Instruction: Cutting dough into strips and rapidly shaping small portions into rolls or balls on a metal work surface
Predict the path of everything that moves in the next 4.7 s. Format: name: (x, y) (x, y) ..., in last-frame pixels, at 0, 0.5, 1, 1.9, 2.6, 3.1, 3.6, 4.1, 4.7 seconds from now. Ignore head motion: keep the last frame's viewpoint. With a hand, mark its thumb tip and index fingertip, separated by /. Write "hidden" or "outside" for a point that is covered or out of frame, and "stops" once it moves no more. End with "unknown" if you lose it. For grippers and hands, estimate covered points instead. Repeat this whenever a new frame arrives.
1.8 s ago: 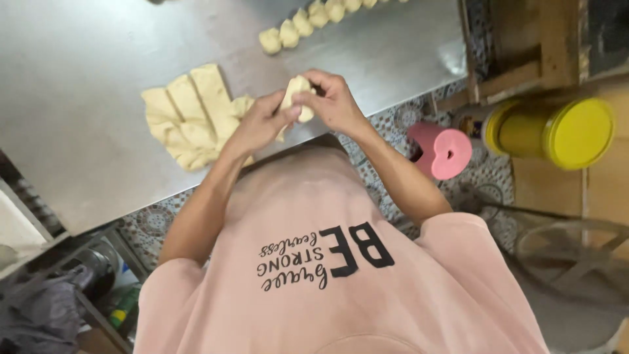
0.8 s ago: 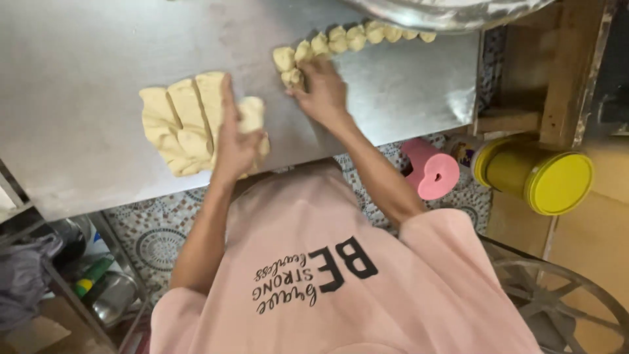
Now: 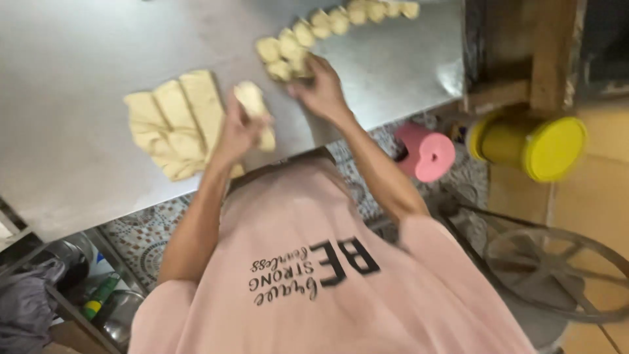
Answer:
pale yellow dough strip: (255, 111) (272, 161) (277, 102) (292, 99) (325, 142) (281, 63) (307, 113) (319, 74) (303, 126)
small dough ball: hidden hidden hidden hidden (346, 112) (344, 25) (341, 33) stops
small dough ball: hidden hidden hidden hidden hidden hidden hidden (369, 46) (356, 20)
left hand: (269, 117)/(260, 94) (281, 128)/(285, 130) (299, 114)/(281, 69) (310, 109)/(305, 91) (329, 128)/(332, 139) (295, 85)/(280, 64) (302, 129)/(304, 119) (333, 89)/(324, 76) (294, 111)/(310, 110)
right hand: (299, 78)/(310, 69) (263, 138)/(271, 123) (312, 62)/(322, 46) (329, 57)/(332, 44) (328, 94)/(336, 112) (341, 34)/(346, 23) (293, 110)/(307, 105) (360, 43)/(375, 28) (302, 138)/(303, 104)

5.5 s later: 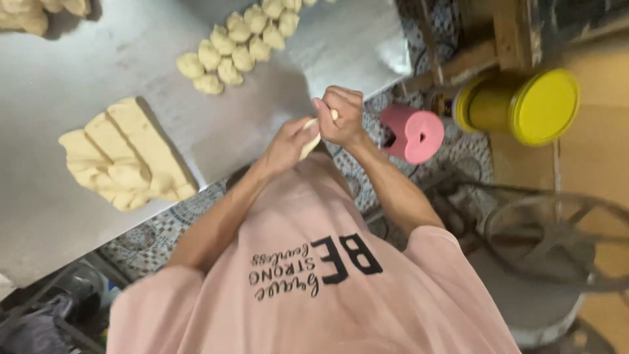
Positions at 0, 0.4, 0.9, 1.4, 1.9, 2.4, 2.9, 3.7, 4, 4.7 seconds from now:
pale yellow dough strip: (312, 139) (253, 108) (326, 134) hidden hidden hidden hidden hidden hidden hidden
pale yellow dough strip: (86, 161) (86, 161) (86, 161) (86, 161) (89, 182) (69, 229) (94, 235) (39, 205) (39, 197) (62, 243)
pale yellow dough strip: (116, 148) (116, 148) (116, 148) (116, 148) (116, 148) (48, 218) (112, 152) stops
small dough ball: (333, 114) (312, 34) (308, 29) (308, 29) (308, 29) (308, 29) (308, 29) (308, 29) (308, 29) hidden
left hand: (316, 137)/(318, 135) (267, 125)/(233, 69) (328, 131)/(325, 143) (108, 197)/(108, 184) (82, 195)/(70, 178) (66, 242)/(56, 231) (61, 255)/(45, 256) (38, 185)/(10, 163) (65, 193)/(31, 164) (46, 261)/(56, 227)
right hand: (310, 104)/(323, 117) (294, 60)/(293, 39) (315, 106)/(331, 119) (273, 79)/(271, 71) (122, 231)/(108, 203) (62, 219)/(29, 206) (146, 212)/(143, 201) (142, 210)/(143, 198) (195, 227)/(192, 216) (40, 266)/(37, 253)

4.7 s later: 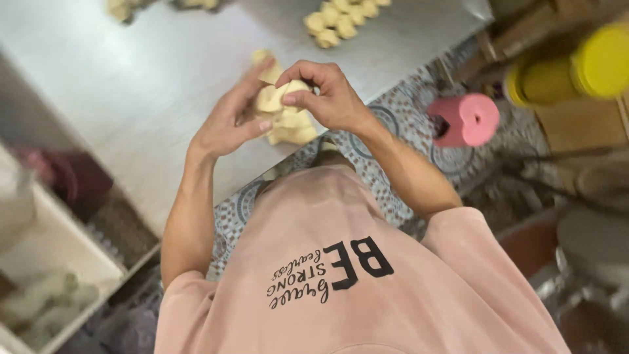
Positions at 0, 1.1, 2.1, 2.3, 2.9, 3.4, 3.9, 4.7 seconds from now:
pale yellow dough strip: (280, 98) (376, 2) (384, 16) (401, 1) (407, 69) (386, 29) (389, 112) (390, 84)
left hand: (267, 115)/(277, 83) (405, 6)/outside (409, 20)/outside outside (420, 48)/(423, 46) (396, 40)/(393, 13) (389, 89)/(394, 85) (403, 63)/(396, 68)
right hand: (282, 98)/(280, 88) outside outside outside outside/(439, 10) (393, 16)/(395, 6) (406, 22)/(421, 35) (406, 15)/(416, 32)

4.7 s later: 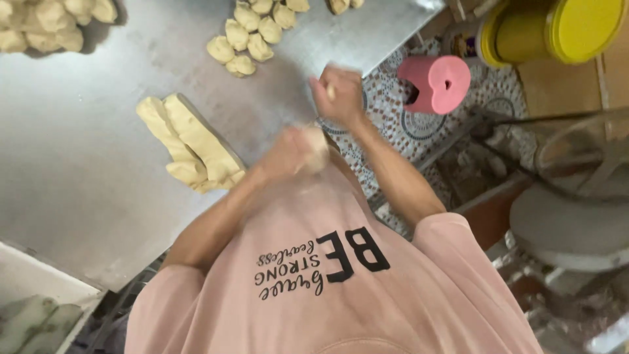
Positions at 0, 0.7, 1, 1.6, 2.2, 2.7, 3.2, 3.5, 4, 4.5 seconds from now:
pale yellow dough strip: (313, 148) (314, 145) (273, 115) (304, 171) (276, 165) hidden hidden hidden hidden hidden
pale yellow dough strip: (174, 144) (174, 144) (174, 144) (174, 144) (174, 144) (174, 144) (175, 184) (151, 223) (109, 238) (95, 209)
left hand: (318, 137)/(314, 137) (317, 139)/(320, 144) (294, 132)/(283, 90) (301, 155)/(300, 144) (271, 151)/(281, 155) (184, 182)/(164, 153) (158, 173)/(143, 165) (145, 235)/(128, 229) (128, 256)/(109, 244) (67, 212)/(45, 200)
right hand: (318, 76)/(333, 93) (307, 110)/(319, 119) (300, 103)/(319, 58) (290, 111)/(311, 110) (242, 186)/(246, 147) (268, 105)/(269, 78) (214, 180)/(205, 155) (190, 221)/(170, 201) (136, 252)/(116, 232) unknown

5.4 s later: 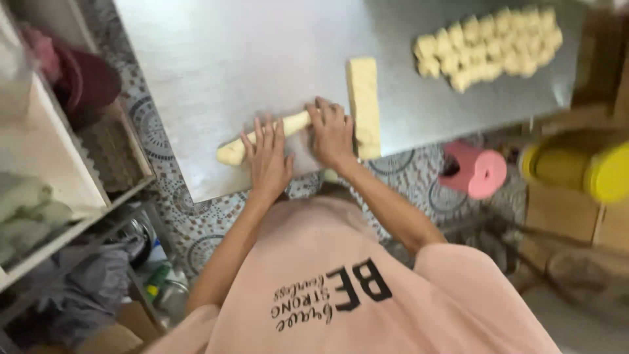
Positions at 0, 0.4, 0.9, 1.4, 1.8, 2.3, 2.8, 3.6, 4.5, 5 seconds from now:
pale yellow dough strip: (275, 132) (401, 143) (497, 106) (493, 143) (490, 132) (512, 112) (537, 138) (521, 134) (550, 109) (537, 159)
left hand: (294, 158)/(285, 120) (389, 140)/(393, 131) (488, 110)/(486, 101) (477, 133)/(468, 138) (483, 135)/(474, 138) (485, 125)/(490, 113) (527, 155)/(518, 150) (532, 127)/(511, 144) (501, 125)/(502, 111) (521, 138)/(510, 146)
right hand: (306, 132)/(307, 106) (394, 125)/(403, 109) (511, 96)/(528, 96) (516, 116)/(510, 119) (506, 89)/(511, 104) (504, 101)/(514, 92) (505, 109)/(512, 112) (517, 104)/(511, 116) (563, 98)/(574, 90) (532, 158)/(533, 131)

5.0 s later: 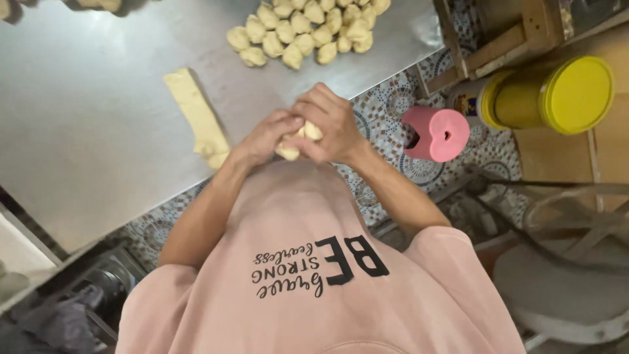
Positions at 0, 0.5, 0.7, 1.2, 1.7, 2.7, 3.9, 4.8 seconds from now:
pale yellow dough strip: (298, 141) (268, 123) (242, 134) (187, 186) (176, 108) hidden hidden hidden
flat pale yellow dough strip: (199, 116) (199, 116) (199, 116) (199, 116) (199, 116) (204, 145) (149, 150) (63, 222)
left hand: (304, 117)/(307, 127) (284, 135)/(255, 87) (258, 147)/(228, 109) (200, 172)/(207, 166) (191, 127)/(178, 106) (187, 151)/(183, 141) (188, 168)/(168, 141) (107, 212)/(121, 215)
right hand: (286, 143)/(289, 112) (301, 89)/(312, 36) (230, 153)/(235, 134) (144, 166)/(168, 168) (153, 129)/(145, 106) (186, 172)/(202, 151) (181, 164)/(155, 137) (41, 234)/(64, 219)

